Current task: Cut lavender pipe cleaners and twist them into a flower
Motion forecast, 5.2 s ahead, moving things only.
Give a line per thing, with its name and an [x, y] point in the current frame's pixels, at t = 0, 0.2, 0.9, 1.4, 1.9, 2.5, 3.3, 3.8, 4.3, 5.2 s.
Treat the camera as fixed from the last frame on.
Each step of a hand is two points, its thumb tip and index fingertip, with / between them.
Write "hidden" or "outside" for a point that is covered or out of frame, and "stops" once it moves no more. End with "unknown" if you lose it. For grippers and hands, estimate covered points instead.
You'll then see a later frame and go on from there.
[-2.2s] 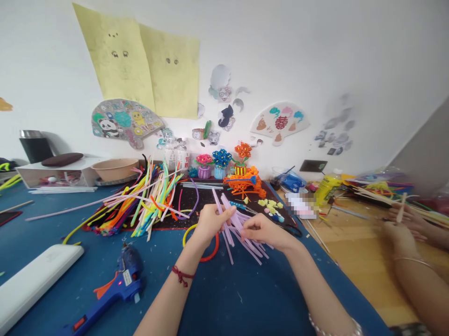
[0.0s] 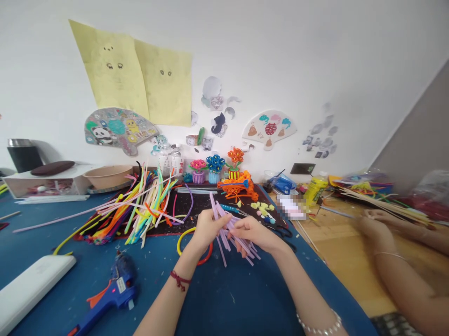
small bunch of short lavender pipe cleaners: [224, 222] [221, 221] [219, 224] [212, 219] [226, 225] [225, 223] [226, 226] [219, 219] [223, 222] [226, 224]
left hand: [232, 215]/[225, 224] [228, 212]/[221, 221] [230, 212]/[224, 224] [216, 202]/[213, 213] [235, 219]/[229, 223] [222, 207]/[223, 218] [224, 205]/[225, 222] [210, 196]/[222, 201] [226, 205]/[226, 217] [224, 206]/[219, 223]
right hand: [230, 232]/[229, 240] [231, 236]/[229, 244] [229, 231]/[233, 242] [228, 234]/[232, 244] [228, 229]/[231, 240] [229, 226]/[231, 237] [228, 226]/[236, 238] [230, 220]/[229, 217] [227, 231]/[229, 243] [228, 237]/[231, 250]

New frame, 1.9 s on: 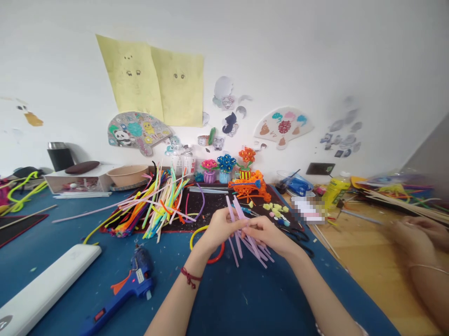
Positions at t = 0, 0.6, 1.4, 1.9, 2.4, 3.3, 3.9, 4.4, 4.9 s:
small bunch of short lavender pipe cleaners: [239, 224] [237, 222] [239, 225] [231, 217] [236, 220] [238, 223] [240, 224] [251, 217] [252, 219]
left hand: [248, 218]/[242, 222] [234, 205]/[235, 217] [236, 203]/[237, 221] [223, 194]/[234, 200] [238, 204]/[238, 216] [236, 205]/[231, 222] [245, 216]/[238, 224] [232, 221]/[228, 227] [225, 229]/[226, 230]
right hand: [241, 228]/[243, 239] [242, 225]/[244, 236] [241, 225]/[248, 237] [242, 219]/[241, 216] [239, 230]/[241, 242] [240, 235]/[244, 249] [241, 236]/[243, 248] [247, 219]/[246, 230] [247, 217]/[245, 228]

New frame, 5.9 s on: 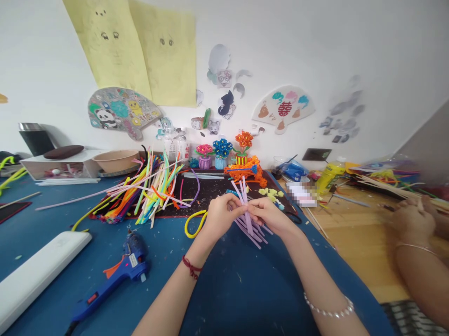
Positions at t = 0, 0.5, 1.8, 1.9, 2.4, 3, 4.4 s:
small bunch of short lavender pipe cleaners: [245, 205] [241, 209] [235, 208] [234, 207] [237, 206] stops
left hand: [248, 208]/[241, 209] [248, 210]/[241, 212] [240, 202]/[234, 216] [239, 201]/[234, 215] [240, 203]/[235, 213] [239, 206]/[234, 214] [245, 209]/[238, 215]
right hand: [244, 206]/[254, 219] [239, 213]/[241, 224] [233, 221]/[236, 231] [235, 218]/[235, 226] [235, 215]/[241, 222] [236, 214]/[244, 224] [237, 215]/[236, 220]

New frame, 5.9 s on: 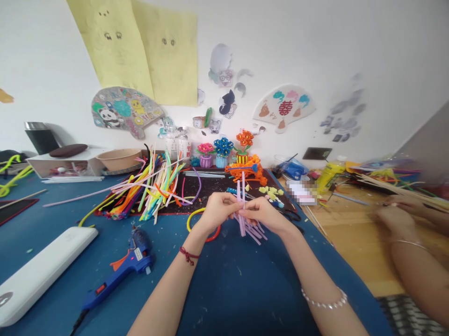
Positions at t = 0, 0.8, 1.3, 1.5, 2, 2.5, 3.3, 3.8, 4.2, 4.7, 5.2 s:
small bunch of short lavender pipe cleaners: [241, 204] [242, 208] [243, 207] [242, 209] [233, 199] [230, 197] [230, 195] [230, 196] [229, 196] [235, 200] [238, 203]
left hand: [247, 204]/[241, 210] [250, 207]/[241, 212] [250, 208]/[242, 213] [251, 210]/[241, 217] [239, 193]/[231, 201] [233, 190]/[227, 200] [234, 190]/[227, 199] [234, 190]/[228, 200] [233, 189]/[227, 200] [243, 198]/[236, 206] [244, 199]/[237, 205]
right hand: [238, 212]/[244, 222] [240, 220]/[243, 230] [240, 220]/[241, 229] [239, 222]/[242, 231] [241, 230]/[242, 238] [241, 226]/[245, 226] [241, 220]/[242, 218] [238, 222]/[243, 225] [236, 221]/[250, 223] [241, 210]/[238, 216] [237, 214]/[238, 223]

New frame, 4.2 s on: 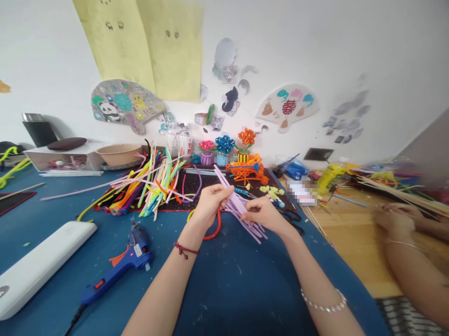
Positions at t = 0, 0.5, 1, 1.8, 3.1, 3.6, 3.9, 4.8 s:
small bunch of short lavender pipe cleaners: [231, 194] [237, 198] [240, 201] [237, 203] [240, 202] [241, 202] [242, 203] [250, 208]
left hand: [235, 187]/[229, 198] [245, 196]/[238, 204] [246, 197]/[239, 203] [232, 187]/[231, 196] [248, 199]/[242, 209] [249, 198]/[243, 209] [250, 197]/[240, 209] [245, 205]/[247, 204]
right hand: [238, 219]/[251, 222] [243, 209]/[239, 215] [239, 213]/[239, 222] [240, 219]/[241, 228] [240, 216]/[240, 225] [242, 215]/[242, 223] [243, 214]/[243, 223] [246, 217]/[249, 226]

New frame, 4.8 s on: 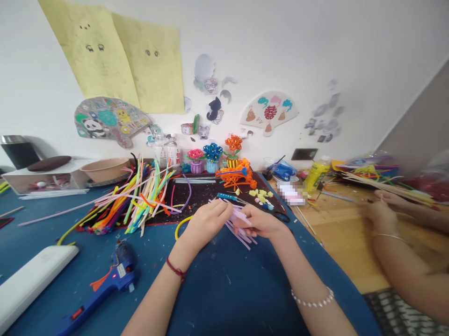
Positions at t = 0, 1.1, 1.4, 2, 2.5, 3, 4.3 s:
small bunch of short lavender pipe cleaners: [236, 216] [236, 216] [235, 216] [230, 214] [230, 214] [232, 207] [239, 197]
left hand: [229, 213]/[233, 212] [227, 217]/[234, 211] [227, 217]/[235, 211] [228, 207]/[221, 222] [229, 209]/[223, 222] [212, 198]/[212, 209] [224, 213]/[225, 216]
right hand: [232, 225]/[236, 234] [236, 216]/[234, 230] [232, 219]/[235, 230] [227, 225]/[232, 236] [228, 226]/[233, 235] [232, 211]/[234, 220] [237, 197]/[237, 206]

